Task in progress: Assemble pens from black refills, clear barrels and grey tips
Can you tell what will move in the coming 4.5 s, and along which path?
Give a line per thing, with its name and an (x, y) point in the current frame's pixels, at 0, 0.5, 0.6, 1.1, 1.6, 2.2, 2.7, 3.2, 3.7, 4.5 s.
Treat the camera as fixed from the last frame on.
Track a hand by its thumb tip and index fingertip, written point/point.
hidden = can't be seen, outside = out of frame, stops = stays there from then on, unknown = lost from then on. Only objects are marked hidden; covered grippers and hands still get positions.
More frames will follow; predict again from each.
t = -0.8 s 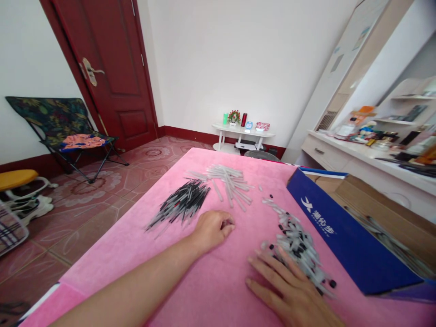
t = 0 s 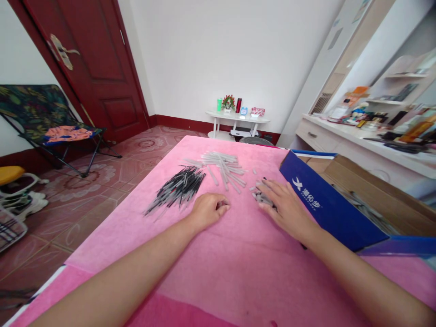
clear pen barrel: hidden hidden hidden hidden (213, 186) (168, 163) (173, 165) (176, 167) (175, 167) (178, 168)
left hand: (228, 208)/(228, 207) (228, 207)/(229, 207) (228, 208)/(229, 207) (212, 183)/(214, 188) (220, 186)/(224, 189) (175, 159)/(181, 162) (177, 161)/(177, 162) (178, 163)/(179, 164) stops
right hand: (264, 206)/(258, 189) (272, 212)/(279, 192) (268, 205)/(273, 188) (240, 191)/(238, 186) (238, 188)/(233, 183) (193, 204)/(185, 206) (211, 195)/(201, 193) (207, 193)/(196, 192) (207, 196)/(200, 198) (211, 197)/(204, 199)

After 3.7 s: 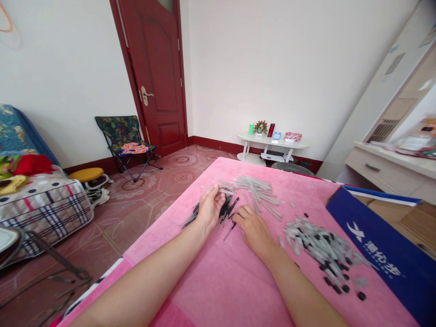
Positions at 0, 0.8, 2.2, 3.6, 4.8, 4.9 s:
clear pen barrel: (215, 189) (218, 190) (231, 197) (257, 197) (242, 209) (244, 211)
black pen refill: (230, 232) (229, 229) (268, 195) hidden hidden hidden
left hand: (219, 186)/(220, 188) (218, 187)/(220, 189) (230, 195)/(230, 194) (224, 190)/(224, 190) (239, 207)/(240, 207) (242, 210)/(242, 210)
right hand: (241, 222)/(234, 223) (246, 225)/(238, 225) (283, 198)/(284, 194) (254, 212)/(253, 215) (265, 229)/(259, 229) (283, 236)/(283, 234)

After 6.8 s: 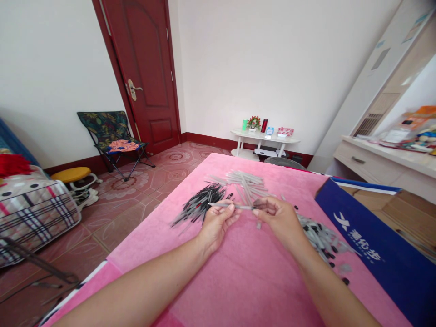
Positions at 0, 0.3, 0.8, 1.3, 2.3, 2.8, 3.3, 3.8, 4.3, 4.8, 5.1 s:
right hand: (254, 211)/(255, 207) (256, 204)/(256, 216) (254, 208)/(255, 215) (255, 205)/(256, 219) (255, 207)/(257, 218) (255, 210)/(257, 214) (257, 211)/(258, 215) (256, 213)/(258, 215) (256, 211)/(257, 222) (257, 208)/(258, 217) (255, 209)/(257, 217)

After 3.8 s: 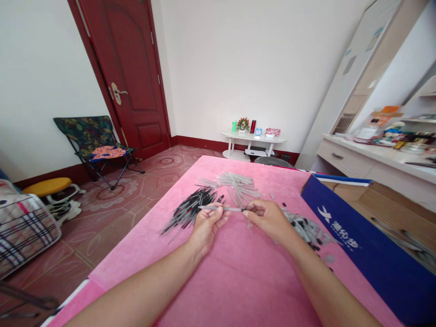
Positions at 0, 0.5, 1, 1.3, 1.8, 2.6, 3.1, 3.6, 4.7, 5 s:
small black end cap: (243, 210) (242, 211) (242, 210) (241, 210) (242, 210) (242, 211) (263, 221) (232, 169) hidden hidden
right hand: (245, 213)/(246, 215) (244, 211)/(246, 222) (245, 208)/(246, 217) (243, 209)/(245, 217) (244, 206)/(247, 218) (244, 210)/(247, 220) (265, 223)/(264, 223) (269, 193)/(264, 183) (284, 208)/(279, 205) (285, 206)/(279, 205)

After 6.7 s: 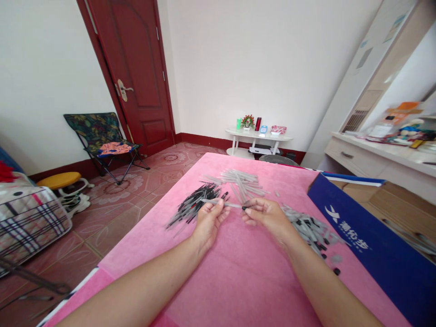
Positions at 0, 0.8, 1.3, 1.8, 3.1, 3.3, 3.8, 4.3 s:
right hand: (245, 210)/(245, 207) (244, 211)/(245, 208) (244, 208)/(245, 210) (245, 206)/(247, 217) stops

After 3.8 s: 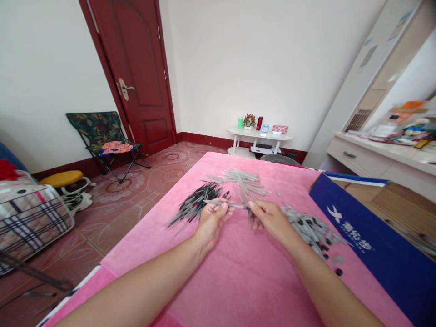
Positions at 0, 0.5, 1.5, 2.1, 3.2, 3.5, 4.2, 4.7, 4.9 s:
small black end cap: (248, 208) (246, 208) (254, 237) (254, 240) (289, 262) hidden hidden hidden hidden
right hand: (249, 205)/(251, 216) (247, 206)/(250, 214) (262, 233)/(259, 231) (301, 214)/(300, 214) (298, 270)/(295, 277) unknown

